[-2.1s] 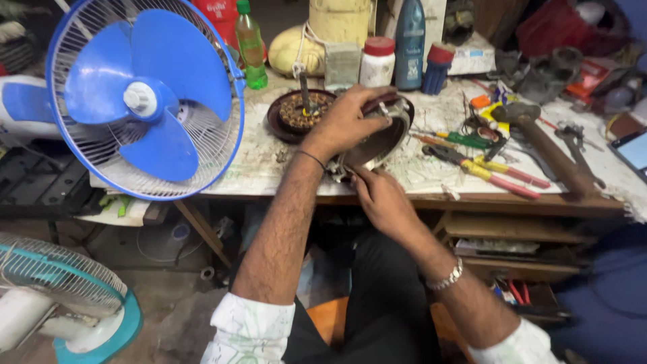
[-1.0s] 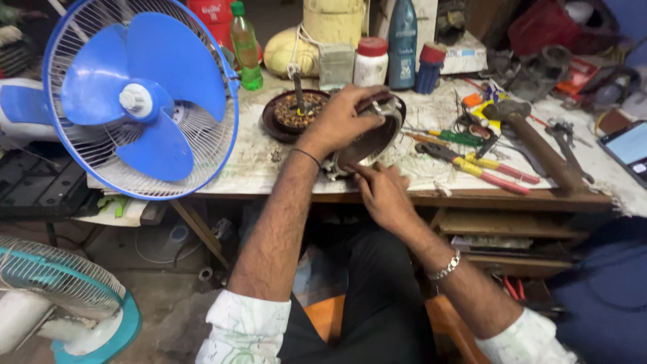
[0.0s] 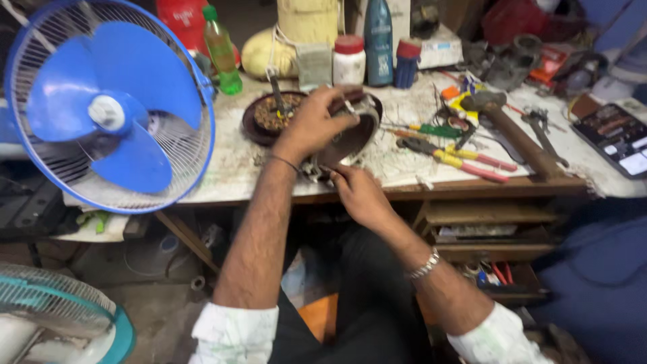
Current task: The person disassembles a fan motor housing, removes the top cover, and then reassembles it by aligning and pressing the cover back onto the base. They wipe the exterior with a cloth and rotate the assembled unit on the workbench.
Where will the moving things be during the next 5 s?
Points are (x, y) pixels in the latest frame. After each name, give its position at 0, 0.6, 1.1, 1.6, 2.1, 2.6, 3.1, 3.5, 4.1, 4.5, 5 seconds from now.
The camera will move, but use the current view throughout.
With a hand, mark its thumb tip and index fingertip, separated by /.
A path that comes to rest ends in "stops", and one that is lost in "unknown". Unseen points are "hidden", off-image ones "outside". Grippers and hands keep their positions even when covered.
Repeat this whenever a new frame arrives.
small piece of brown sandpaper: (328, 172) (356, 148) (348, 159) (337, 165) (334, 166) (341, 166) (336, 169) (345, 161) (347, 162) (337, 164) (338, 164)
left hand: (359, 121)/(360, 88) (363, 115)/(349, 93) (366, 109)/(348, 91) (365, 112)/(346, 93) (364, 113)/(345, 95) (361, 112)/(342, 95) (362, 112)/(344, 94) (355, 113)/(337, 99) (364, 114)/(345, 97) stops
right hand: (333, 178)/(329, 168) (363, 170)/(357, 144) (350, 171)/(346, 152) (344, 172)/(340, 158) (346, 175)/(342, 159) (351, 179)/(346, 161) (345, 176)/(336, 162) (350, 178)/(345, 159) stops

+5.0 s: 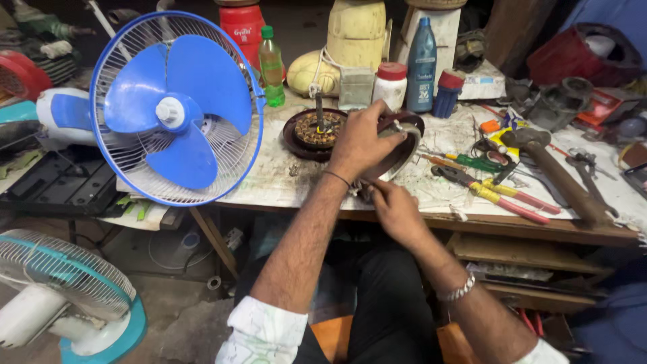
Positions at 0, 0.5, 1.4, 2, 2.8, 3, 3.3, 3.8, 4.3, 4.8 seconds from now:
small piece of brown sandpaper: (367, 184) (367, 188) (380, 180) (371, 185) (374, 182) (369, 184) (386, 174) (366, 184) (366, 181) (377, 183)
left hand: (402, 139)/(385, 119) (400, 137)/(383, 119) (400, 136)/(384, 119) (402, 141)/(386, 107) (410, 131)/(397, 124) (402, 132)/(393, 122) (392, 126)/(394, 100) (417, 137)/(405, 118) (411, 129)/(396, 116) (415, 131)/(400, 120)
right hand: (374, 195)/(371, 183) (376, 198)/(370, 185) (382, 197)/(379, 183) (376, 202)/(373, 177) (382, 194)/(377, 178) (377, 192)/(373, 180) (382, 188)/(384, 170) (371, 192)/(366, 176) (374, 190)/(372, 177) (383, 195)/(379, 176)

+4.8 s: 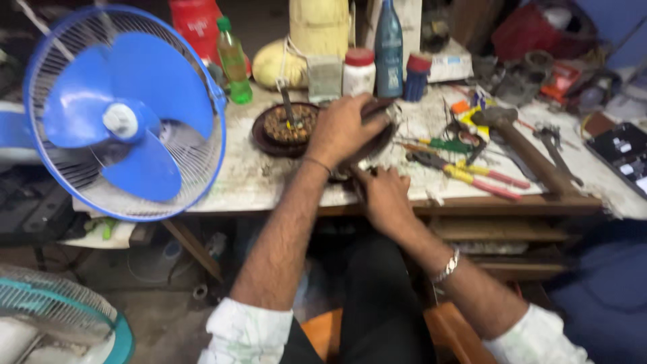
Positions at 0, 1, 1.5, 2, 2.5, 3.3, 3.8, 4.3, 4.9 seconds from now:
maroon fan motor cover with metal ring: (364, 135) (364, 135) (363, 136) (360, 138) (357, 138) (352, 138) (351, 139) (351, 140) (349, 145)
small piece of brown sandpaper: (355, 173) (341, 173) (345, 171) (356, 167) (350, 168) (348, 170) (352, 175) (354, 181) (351, 174)
left hand: (387, 118)/(371, 107) (382, 120)/(366, 106) (382, 119)/(367, 105) (377, 116)/(361, 109) (377, 115)/(359, 108) (365, 114)/(350, 106) (362, 114)/(347, 103) (361, 120)/(347, 110) (360, 125)/(338, 108)
right hand: (362, 185)/(356, 166) (346, 179)/(341, 167) (348, 177)/(346, 165) (359, 184)/(351, 164) (359, 188)/(347, 165) (349, 194)/(341, 169) (351, 191)/(346, 173) (353, 195)/(353, 168) (346, 195)/(347, 168)

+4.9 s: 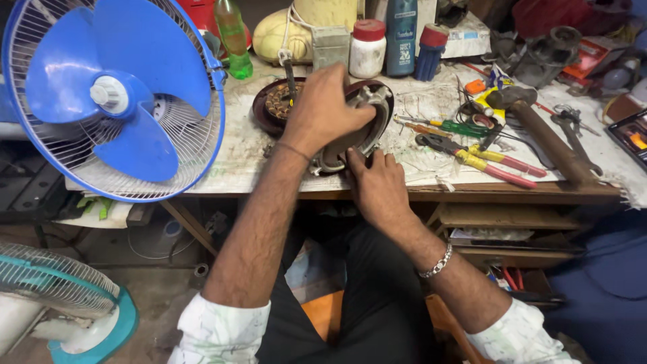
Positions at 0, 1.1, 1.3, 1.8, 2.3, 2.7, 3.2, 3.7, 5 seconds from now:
maroon fan motor cover with metal ring: (355, 125) (378, 116) (376, 115) (367, 117) (369, 120) (369, 121) (368, 119) (360, 121) (366, 121)
left hand: (368, 104)/(344, 86) (393, 101)/(377, 78) (392, 100)/(374, 81) (385, 96)/(365, 74) (384, 97)/(365, 73) (380, 104)/(362, 85) (380, 104)/(362, 83) (365, 106)/(347, 89) (368, 113)/(351, 96)
right hand: (350, 178)/(352, 150) (366, 170)/(362, 153) (364, 165)/(358, 149) (363, 166)/(359, 148) (358, 165)/(354, 150) (356, 166)/(352, 149) (359, 165)/(355, 149) (354, 171)/(354, 154) (356, 170)/(352, 158)

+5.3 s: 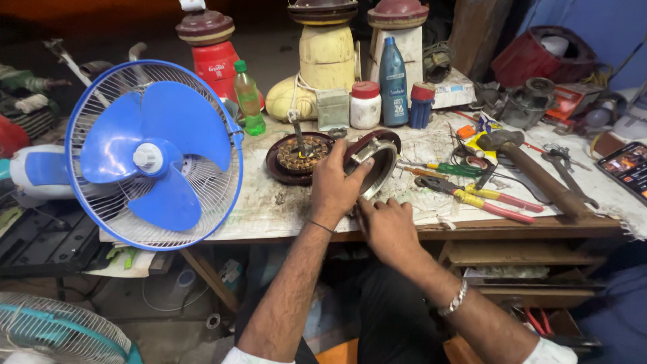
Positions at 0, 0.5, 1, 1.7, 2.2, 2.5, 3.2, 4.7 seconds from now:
small piece of brown sandpaper: (360, 203) (359, 205) (361, 201) (361, 201) (364, 204) (356, 200) (368, 198) (373, 188)
left hand: (372, 160)/(353, 144) (372, 160)/(353, 145) (371, 161)/(352, 148) (373, 160)/(354, 142) (380, 159)/(359, 142) (390, 158)/(380, 142) (390, 155)/(377, 130) (390, 150)/(377, 134)
right hand: (359, 213)/(358, 202) (361, 213)/(361, 202) (360, 204)/(355, 199) (354, 203)/(347, 198) (364, 212)/(366, 201) (364, 217)/(362, 195) (362, 200)/(357, 202) (374, 209)/(373, 187)

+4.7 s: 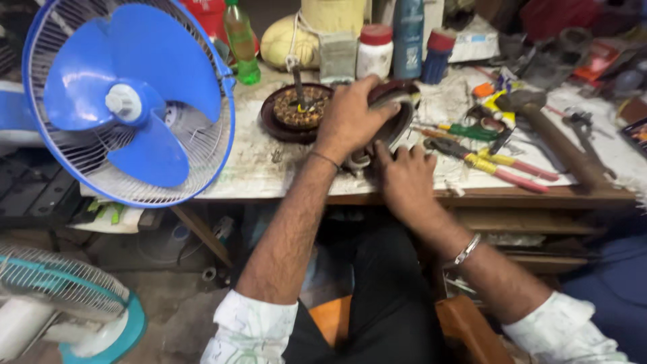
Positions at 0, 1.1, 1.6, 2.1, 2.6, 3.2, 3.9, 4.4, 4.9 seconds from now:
maroon fan motor cover with metal ring: (382, 123) (383, 125) (378, 125) (380, 125) (379, 124) (370, 124) (361, 128) (375, 120) (387, 120)
small piece of brown sandpaper: (376, 150) (362, 163) (374, 157) (372, 159) (365, 162) (354, 165) (343, 168) (359, 159) (362, 160)
left hand: (399, 107)/(385, 88) (395, 113)/(380, 97) (393, 110)/(376, 91) (394, 111)/(378, 95) (393, 112)/(376, 92) (372, 114)/(359, 97) (379, 106)/(376, 90) (382, 106)/(371, 84) (392, 113)/(384, 92)
right hand: (375, 171)/(376, 148) (365, 169)/(360, 159) (373, 175)/(370, 155) (371, 177)/(368, 155) (370, 177)/(364, 153) (361, 179)/(357, 163) (347, 180)/(342, 161) (360, 178)/(360, 159) (364, 173)/(360, 159)

